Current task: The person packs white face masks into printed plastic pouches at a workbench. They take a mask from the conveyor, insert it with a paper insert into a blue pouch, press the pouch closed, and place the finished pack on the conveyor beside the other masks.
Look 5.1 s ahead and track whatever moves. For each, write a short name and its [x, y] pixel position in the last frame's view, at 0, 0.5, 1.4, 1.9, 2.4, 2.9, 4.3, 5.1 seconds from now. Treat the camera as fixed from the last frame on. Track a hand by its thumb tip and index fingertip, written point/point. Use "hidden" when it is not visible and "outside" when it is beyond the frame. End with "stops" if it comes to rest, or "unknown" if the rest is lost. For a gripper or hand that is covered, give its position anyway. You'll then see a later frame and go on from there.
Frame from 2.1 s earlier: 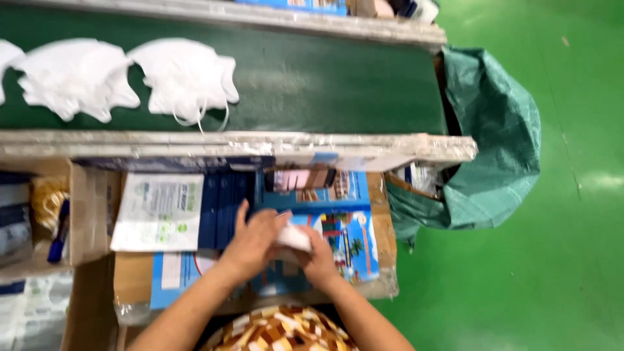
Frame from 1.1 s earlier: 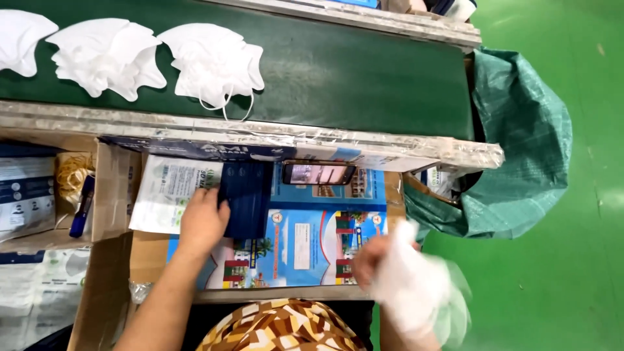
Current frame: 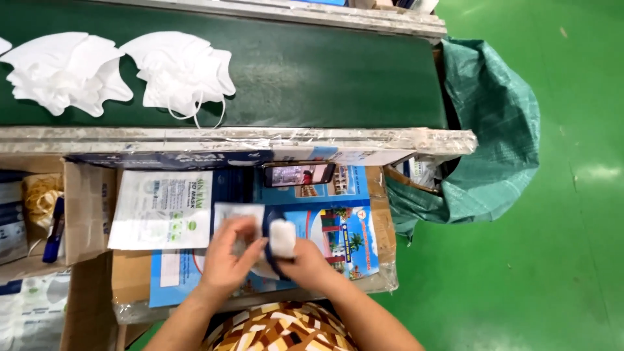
stack of white masks: [181, 72] [181, 72] [181, 72] [237, 121] [293, 233] [298, 238] [319, 224] [265, 262]
white and blue printed pouch: [244, 239] [249, 257] [391, 122] [431, 78] hidden hidden hidden hidden
white and blue printed pouch: [174, 209] [174, 209] [174, 209] [174, 209] [174, 209] [174, 209] [171, 206] [207, 209]
left hand: [264, 239]/[257, 229] [259, 240]/[257, 236] [238, 119]/[201, 69] [222, 142]/[224, 130] [272, 256]/[258, 200] [277, 243]/[281, 215] [215, 205]/[212, 191] [237, 236]/[233, 236]
right hand: [271, 261]/[268, 252] [274, 273]/[271, 263] [354, 202]/[342, 190] [330, 225]/[327, 208] [304, 246]/[315, 218] [298, 242]/[299, 226] [317, 236]/[318, 227] [278, 266]/[275, 244]

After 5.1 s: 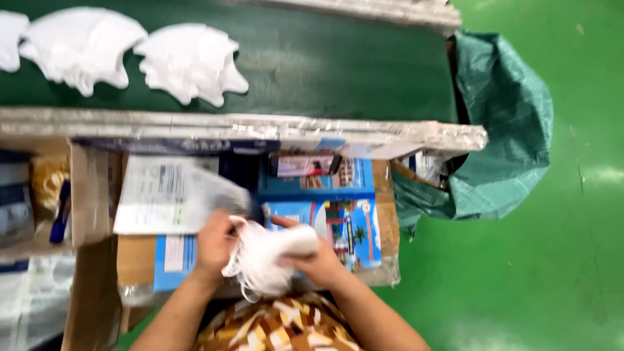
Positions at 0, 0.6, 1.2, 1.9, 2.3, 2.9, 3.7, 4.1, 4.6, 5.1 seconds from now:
stack of white masks: [271, 253] [278, 241] hidden hidden hidden hidden hidden hidden hidden hidden
single white mask: hidden hidden hidden hidden hidden [276, 166] [257, 186] [256, 188] [257, 190] [271, 194]
white and blue printed pouch: [216, 198] [249, 264] [251, 262] [350, 150] [409, 78] [409, 78] [409, 78] hidden hidden hidden
left hand: [241, 226]/[238, 226] [263, 227]/[258, 212] [265, 226]/[258, 223] [201, 121]/[198, 116] [193, 48]/[191, 44] [237, 166]/[243, 161] [188, 176]/[195, 179] [187, 179]/[194, 183] [189, 182]/[196, 186] [157, 182]/[163, 179]
right hand: [282, 257]/[279, 236] [271, 262]/[274, 254] [285, 248]/[284, 234] [363, 188]/[351, 178] [336, 222]/[327, 216] [280, 211]/[281, 190] [349, 191]/[342, 193] [346, 190]/[338, 193] [345, 191]/[337, 193] [375, 185]/[363, 182]

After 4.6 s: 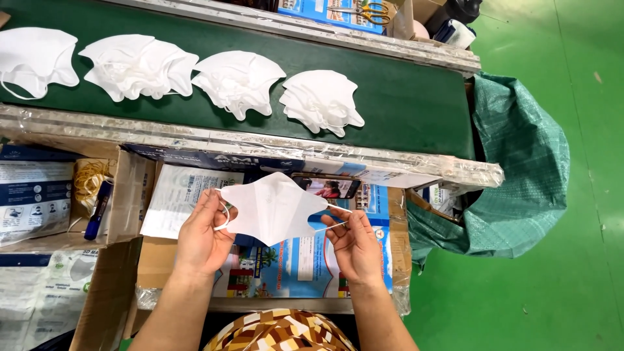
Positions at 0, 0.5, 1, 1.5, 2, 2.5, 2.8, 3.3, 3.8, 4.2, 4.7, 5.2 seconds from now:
stack of white masks: [320, 100] [320, 100] [320, 100] [320, 100] [320, 100] [320, 100] [320, 100] [320, 100] [320, 100] [320, 100] [320, 100] [400, 101]
single white mask: [273, 207] [286, 212] [286, 211] [286, 212] [286, 212] [281, 213] [297, 248] [281, 219] [311, 232] [297, 232] [355, 249] [371, 249]
left hand: [210, 195]/[217, 199] [181, 193]/[187, 191] [87, 194]/[101, 193] [86, 196]/[101, 194] [86, 195]/[101, 195] [141, 201]/[144, 191] [255, 233]/[253, 222] [264, 238]/[280, 231] [260, 226]/[287, 225] [292, 242]/[301, 230] [342, 171]/[340, 150] [393, 121]/[402, 104]
right hand: [356, 214]/[348, 215] [386, 210]/[375, 207] [453, 214]/[435, 206] [451, 215]/[432, 207] [448, 216]/[429, 208] [422, 216]/[411, 210] [353, 255]/[349, 246] [258, 294]/[254, 275] [258, 317]/[248, 278] [285, 302]/[279, 276] [359, 263]/[360, 261] [373, 267]/[373, 259]

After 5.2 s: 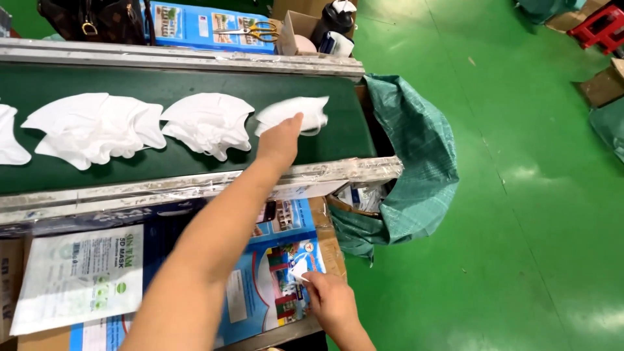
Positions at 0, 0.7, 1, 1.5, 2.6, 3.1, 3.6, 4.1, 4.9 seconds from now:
stack of white masks: [293, 115] [228, 253] [213, 273] [231, 280] [260, 252] [209, 312] [227, 257] hidden hidden
white and blue printed pouch: [93, 276] [93, 276] [93, 276] [93, 276] [95, 281] [126, 267] [155, 275] [193, 309] [264, 216]
left hand: [295, 134]/[299, 116] [206, 279]/[214, 251] [199, 308]/[161, 253] [214, 297]/[219, 254] [161, 270]/[151, 268] [166, 277]/[159, 279] [194, 281]/[189, 277] [199, 283]/[198, 282] [200, 202]/[185, 178]
right hand: [307, 285]/[306, 277] [238, 250]/[247, 224] [224, 282]/[224, 268] [226, 302]/[230, 262] [261, 261]/[258, 245] [220, 310]/[211, 284] [218, 283]/[215, 275] [226, 314]/[222, 303] [296, 234]/[289, 228]

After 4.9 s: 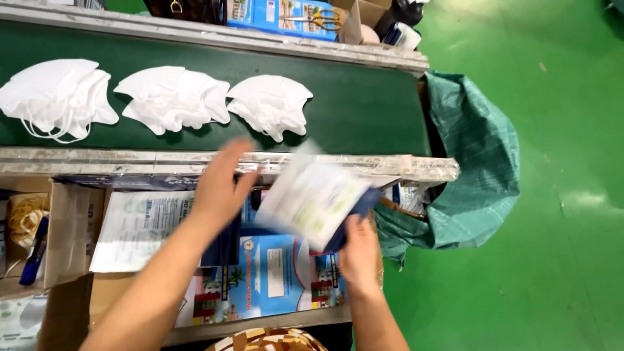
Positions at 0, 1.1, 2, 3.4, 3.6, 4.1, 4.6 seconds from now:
stack of white masks: [270, 105] [275, 251] [273, 268] [272, 255] [267, 258] hidden hidden
white and blue printed pouch: [151, 229] [151, 229] [151, 229] [208, 258] [226, 296] [245, 283] [287, 242]
left hand: [264, 173]/[254, 150] [268, 275]/[269, 223] [260, 264]/[281, 233] [251, 258]/[249, 254] [245, 252]/[244, 247] [251, 261]/[249, 259] [258, 222]/[257, 207]
right hand: [341, 221]/[334, 214] [274, 270]/[285, 239] [268, 273]/[270, 250] [265, 273]/[262, 266] [265, 282]/[258, 271] [274, 280]/[271, 263] [331, 240]/[321, 237]

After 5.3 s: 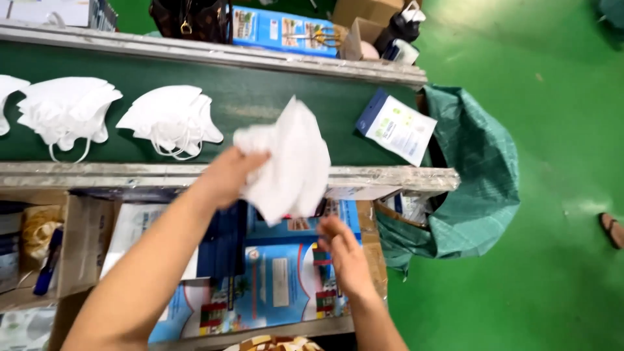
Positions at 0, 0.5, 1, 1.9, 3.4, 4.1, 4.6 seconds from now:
stack of white masks: [288, 164] [273, 264] [276, 265] [274, 259] hidden hidden hidden
stack of white masks: [171, 119] [171, 119] [171, 119] [171, 119] [171, 119] [171, 119] [269, 164]
white and blue printed pouch: [146, 234] [146, 234] [146, 234] [153, 239] [251, 288] [350, 183] [353, 148]
left hand: [265, 159]/[273, 153] [256, 275]/[257, 220] [263, 264]/[275, 228] [201, 230]/[194, 229] [257, 270]/[256, 263] [277, 164]/[251, 125] [253, 182]/[258, 166]
right hand: [332, 239]/[326, 225] [284, 273]/[301, 233] [272, 278]/[281, 241] [295, 267]/[291, 255] [275, 286]/[274, 271] [341, 236]/[338, 220] [315, 261]/[312, 241]

